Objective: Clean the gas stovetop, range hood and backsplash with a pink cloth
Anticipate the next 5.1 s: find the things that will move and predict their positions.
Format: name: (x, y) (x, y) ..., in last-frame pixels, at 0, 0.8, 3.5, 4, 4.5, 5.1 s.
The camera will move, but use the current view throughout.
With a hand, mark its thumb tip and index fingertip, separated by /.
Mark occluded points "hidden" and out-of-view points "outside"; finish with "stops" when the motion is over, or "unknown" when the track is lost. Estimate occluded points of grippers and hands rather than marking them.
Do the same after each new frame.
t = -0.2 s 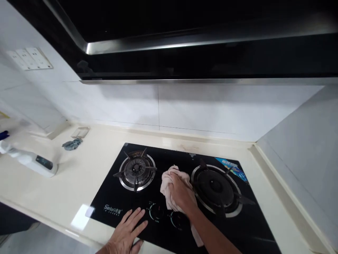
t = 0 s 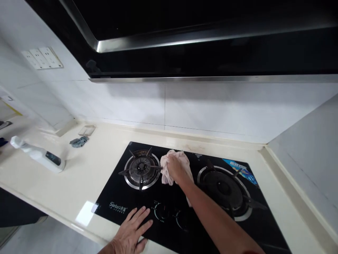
pink cloth: hidden (167, 180) (249, 176) (256, 187) (254, 178) outside
left hand: (141, 234)/(153, 221) (139, 233)/(152, 221) (143, 229)/(151, 215) (145, 231)/(152, 219) (216, 249)/(218, 223) outside/(233, 247)

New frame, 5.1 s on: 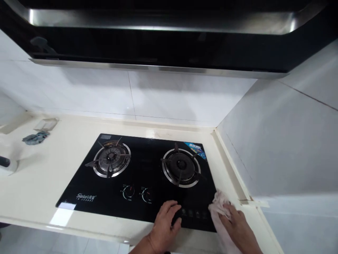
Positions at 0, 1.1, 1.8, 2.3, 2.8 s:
pink cloth: (222, 215) (156, 182) (219, 215) (228, 146) (209, 143)
left hand: (177, 219)/(181, 208) (151, 209)/(154, 203) (170, 222)/(178, 215) (184, 213)/(191, 207) unknown
right hand: (222, 212)/(221, 205) (158, 188)/(156, 180) (230, 218)/(223, 206) (226, 145)/(224, 141) (200, 138)/(202, 136)

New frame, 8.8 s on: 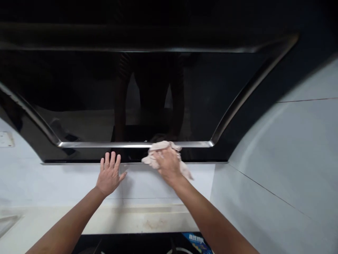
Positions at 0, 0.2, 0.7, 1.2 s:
pink cloth: (164, 157) (156, 158) (208, 166) (103, 171)
left hand: (125, 171)/(120, 155) (124, 171)/(120, 156) (118, 176)/(119, 158) (83, 187)/(83, 169)
right hand: (157, 162)/(153, 153) (156, 160)/(151, 149) (195, 157)/(197, 154) (96, 165)/(95, 157)

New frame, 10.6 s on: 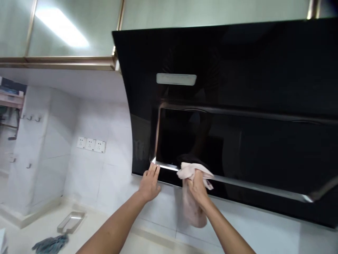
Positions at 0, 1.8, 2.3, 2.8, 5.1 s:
pink cloth: hidden (141, 189) (136, 163) (138, 200) (128, 140)
left hand: (158, 186)/(160, 167) (138, 206)/(140, 205) (128, 171)/(132, 169) unknown

